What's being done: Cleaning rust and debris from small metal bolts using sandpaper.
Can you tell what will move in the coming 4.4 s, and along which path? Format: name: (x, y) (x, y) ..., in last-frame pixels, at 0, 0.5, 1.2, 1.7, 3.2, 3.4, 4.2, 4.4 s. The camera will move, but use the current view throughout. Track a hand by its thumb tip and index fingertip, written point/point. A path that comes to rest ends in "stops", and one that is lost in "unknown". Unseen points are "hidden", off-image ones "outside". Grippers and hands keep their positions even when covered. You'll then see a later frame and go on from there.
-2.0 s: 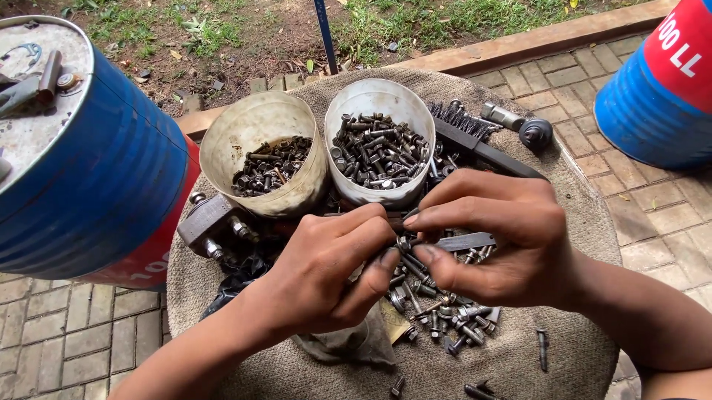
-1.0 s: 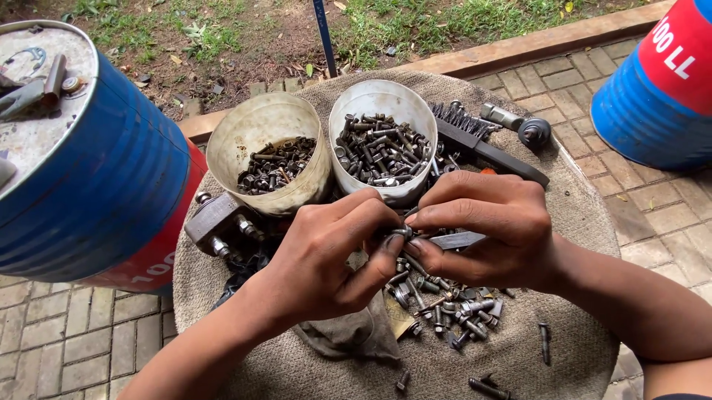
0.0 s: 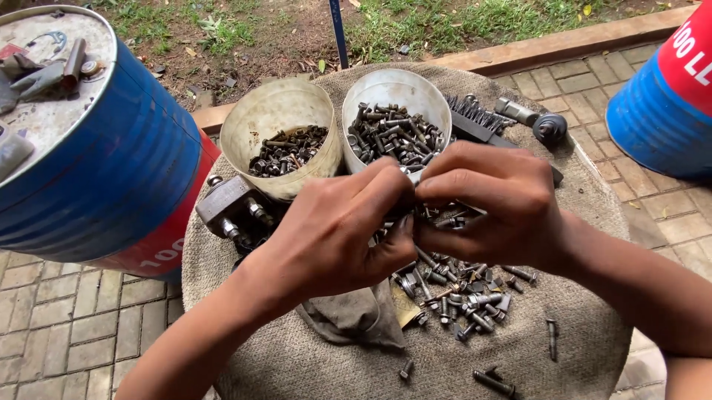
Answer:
small metal bolt: (409, 178) (414, 182) (407, 206) (408, 208) (409, 211) (418, 220) (398, 202) (404, 203)
left hand: (406, 224)/(393, 207) (391, 195)/(397, 187) (408, 210)/(413, 202) (407, 213)/(412, 204) (412, 217)/(416, 209) (420, 227)/(425, 222) (400, 211)/(393, 196) (403, 210)/(400, 198)
right hand: (402, 217)/(416, 193) (429, 196)/(430, 175) (417, 221)/(425, 204) (433, 228)/(440, 219) (456, 249)/(450, 227) (454, 259)/(447, 235) (403, 240)/(414, 234) (394, 231)/(408, 227)

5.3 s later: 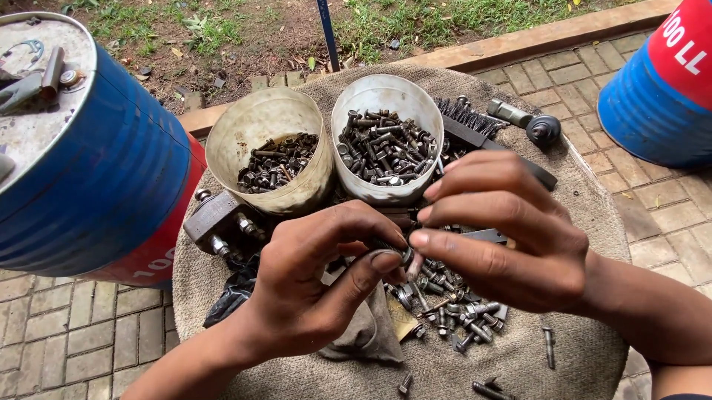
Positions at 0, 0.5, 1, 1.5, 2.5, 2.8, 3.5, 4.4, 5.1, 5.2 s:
small metal bolt: (392, 250) (371, 227) (382, 231) (399, 232) (352, 188) (378, 196) (370, 203) (395, 258) (398, 254) (401, 253)
thin pink sandpaper roll: (415, 266) (377, 292) (393, 295) stops
dark red folded sandpaper: hidden hidden hidden hidden (364, 228) (376, 238) (393, 234) (413, 280) (437, 269) (432, 272)
left hand: (395, 256)/(401, 249) (368, 232)/(368, 221) (387, 236)/(383, 221) (403, 239)/(397, 231) (363, 198)/(360, 188) (371, 203)/(374, 190) (370, 213)/(364, 196) (397, 265)/(399, 254) (399, 265)/(395, 248) (400, 265)/(396, 246)
right hand: (442, 247)/(412, 236) (379, 280)/(381, 257) (366, 265)/(364, 255) (367, 250)/(354, 240) (373, 235)/(367, 227) (377, 255)/(374, 232) (392, 249)/(386, 237) (443, 297)/(425, 278) (438, 264)/(436, 242) (435, 262)/(434, 238)

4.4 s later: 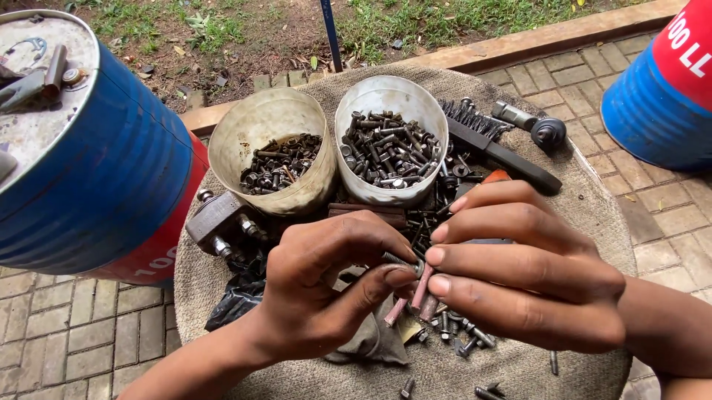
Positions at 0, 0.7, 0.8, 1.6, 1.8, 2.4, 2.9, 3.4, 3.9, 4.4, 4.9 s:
small metal bolt: (405, 263) (408, 259) (410, 258) (417, 256) (418, 258) (424, 265) (424, 261) (427, 263) stops
dark red folded sandpaper: (423, 286) (446, 274) (441, 277) (444, 290) (444, 295) (458, 294) (441, 300) (440, 309) (439, 316) (468, 283) (458, 256)
right hand: (454, 303)/(435, 284) (447, 269)/(446, 247) (444, 267)/(443, 242) (442, 266)/(444, 245) (441, 269)/(446, 251) (464, 280)/(472, 251) (449, 282)/(453, 263) (444, 283)/(453, 267) (443, 294)/(452, 274) (478, 265)/(475, 231) (461, 269)/(459, 259)

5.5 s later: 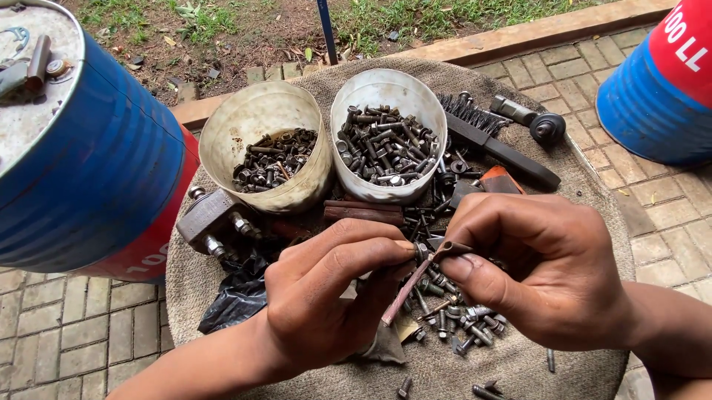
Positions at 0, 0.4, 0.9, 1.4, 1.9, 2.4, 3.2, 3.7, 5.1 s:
small metal bolt: (418, 251) (425, 256) (428, 260) (423, 268) (434, 311) (435, 311) (431, 302) (434, 283) hidden
dark red folded sandpaper: (448, 251) (453, 262) (457, 271) (445, 272) (475, 256) (451, 253) (462, 214) (462, 251) (458, 264)
left hand: (406, 265)/(405, 251) (414, 270)/(414, 256) (414, 276)/(415, 259) (412, 283)/(410, 262) (411, 323)/(423, 297) (418, 320)/(425, 300) (427, 318)/(421, 294) (425, 304)/(424, 272) (423, 306)/(443, 298)
right hand: (448, 266)/(454, 265) (446, 265)/(451, 256) (453, 272)/(449, 255) (462, 282)/(446, 264) (451, 310)/(448, 325) (481, 300)/(457, 310) (452, 268)/(442, 262) (439, 284)/(441, 255) (447, 292)/(449, 271)

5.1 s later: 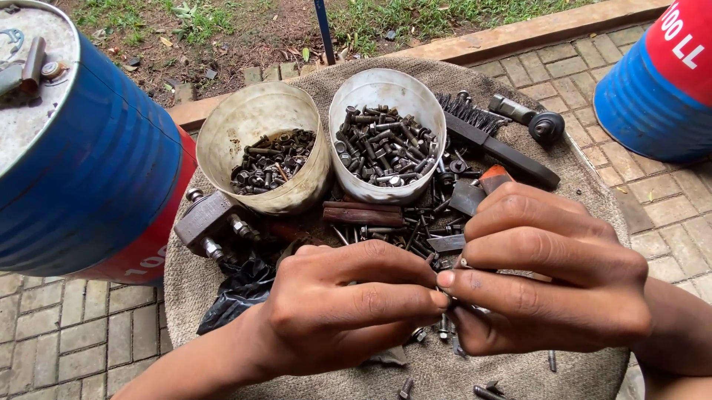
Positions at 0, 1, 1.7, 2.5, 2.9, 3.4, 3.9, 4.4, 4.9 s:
small metal bolt: hidden (413, 258) (413, 249) (413, 248) (410, 244) (416, 254) stops
dark red folded sandpaper: (458, 267) (436, 288) (445, 296) (445, 303) (450, 308) (455, 313) (457, 324) stops
left hand: (423, 310)/(443, 302) (409, 270)/(409, 259) (409, 274)/(407, 256) (410, 271)/(409, 256) (403, 271)/(402, 249) (406, 278)/(404, 259) (409, 287)/(410, 267) stops
right hand: (448, 295)/(449, 274) (433, 266)/(428, 236) (424, 257)/(423, 249) (424, 252)/(424, 245) (431, 258)/(426, 245) (435, 260)/(428, 251) (437, 263)/(433, 254) (431, 279)/(430, 253) (432, 272)/(433, 251)

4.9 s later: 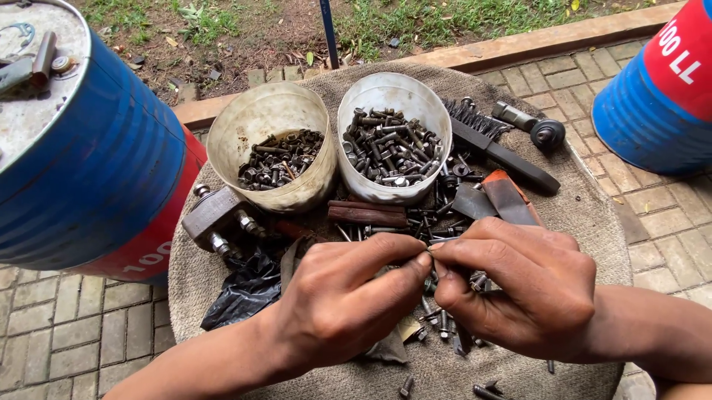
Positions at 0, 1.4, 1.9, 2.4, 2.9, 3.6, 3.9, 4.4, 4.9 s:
small metal bolt: (429, 251) (439, 264) (434, 257) (442, 268) (436, 260) hidden hidden hidden hidden
dark red folded sandpaper: (459, 319) (473, 335) (470, 335) (470, 329) (461, 229) (441, 221) (445, 217) (439, 217) (436, 216)
left hand: (419, 279)/(421, 261) (420, 295)/(428, 268) (424, 286)/(426, 263) (431, 298)/(434, 277) (422, 275)/(428, 265) (427, 292)/(435, 279) (426, 294)/(437, 277) (422, 289)/(434, 275) (421, 278)/(430, 265)
right hand: (439, 267)/(440, 248) (453, 274)/(454, 264) (450, 274)/(445, 260) (447, 273)/(448, 247) (485, 274)/(448, 258) (462, 311)/(450, 308) (461, 304)/(448, 300) (463, 304)/(450, 297) (458, 302)/(445, 295)

